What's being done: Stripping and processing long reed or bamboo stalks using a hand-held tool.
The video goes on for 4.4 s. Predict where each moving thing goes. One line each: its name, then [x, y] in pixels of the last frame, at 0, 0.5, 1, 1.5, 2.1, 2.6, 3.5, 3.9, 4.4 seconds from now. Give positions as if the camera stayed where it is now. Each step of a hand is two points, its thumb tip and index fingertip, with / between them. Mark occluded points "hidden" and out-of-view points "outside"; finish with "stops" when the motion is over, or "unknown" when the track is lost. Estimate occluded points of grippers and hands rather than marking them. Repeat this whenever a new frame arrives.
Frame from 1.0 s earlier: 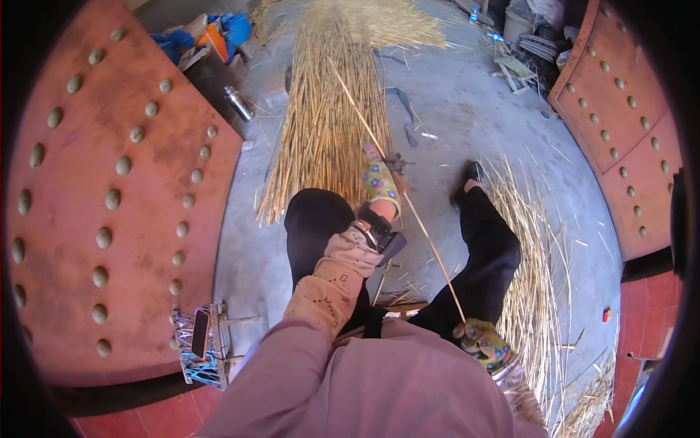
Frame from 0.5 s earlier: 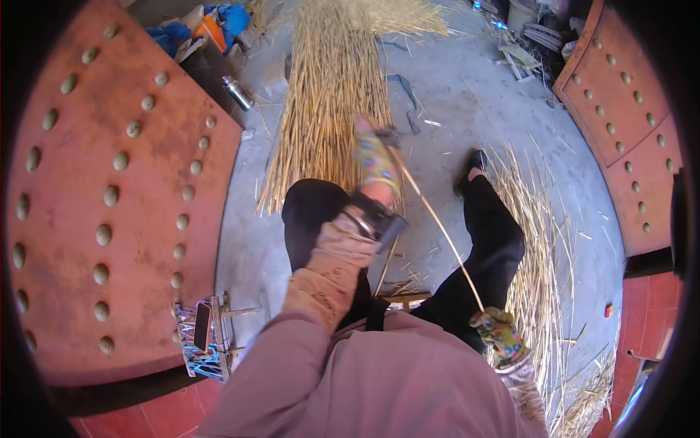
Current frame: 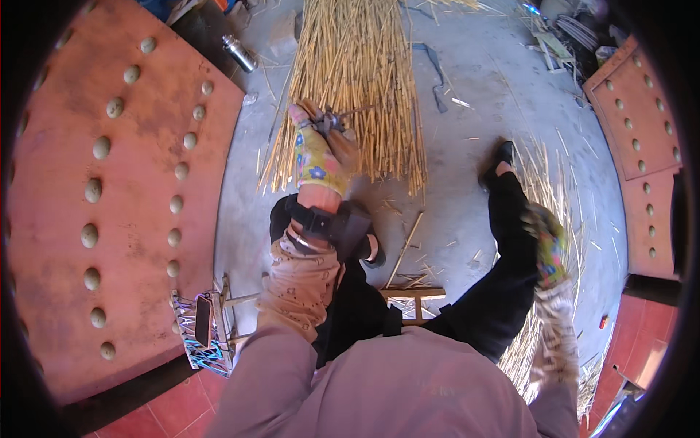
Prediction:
wooden stripping tool with metal clamp: [327, 126] [332, 149] [371, 165] [443, 272] [429, 308] [444, 316] [467, 172] [445, 126] [457, 154]
long reed stalk: hidden hidden [423, 70] [524, 102] [552, 132] [571, 131] [460, 65] [425, 109] [435, 116]
left hand: [303, 104]/[328, 114] [300, 131]/[339, 146] [347, 140]/[368, 157] [449, 235]/[449, 256] [449, 262]/[444, 291] [466, 275]/[462, 295] [449, 131]/[472, 160] [413, 105]/[440, 115] [425, 137]/[451, 151]
right hand: [533, 221]/[530, 212] [381, 179]/[383, 180] [432, 156]/[419, 153] [517, 114]/[502, 117] [546, 108]/[533, 105] [561, 105]/[548, 96] [513, 188]/[497, 189] [505, 329]/[496, 333] [485, 260]/[478, 259]

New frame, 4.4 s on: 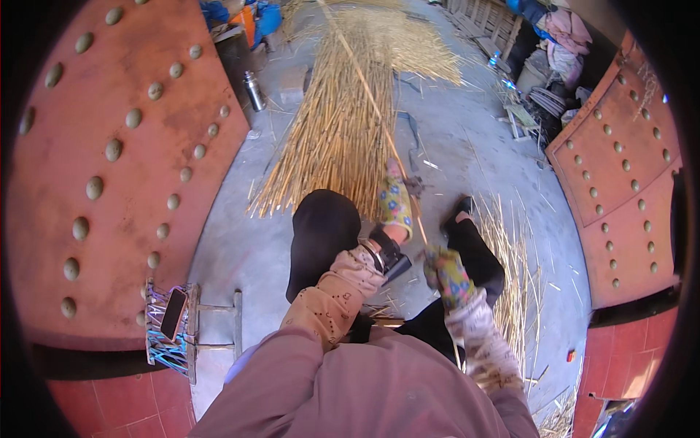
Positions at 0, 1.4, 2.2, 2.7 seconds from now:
wooden stripping tool with metal clamp: [411, 186] [360, 148] [346, 169] [354, 167]
long reed stalk: [396, 155] [448, 286] hidden hidden
left hand: [388, 172]/[407, 185] [339, 127]/[355, 141] [328, 150]/[350, 168] [341, 147]/[357, 168]
right hand: [434, 262]/[428, 265] [477, 353]/[469, 354] [385, 247]/[389, 248] [404, 228]/[401, 231]

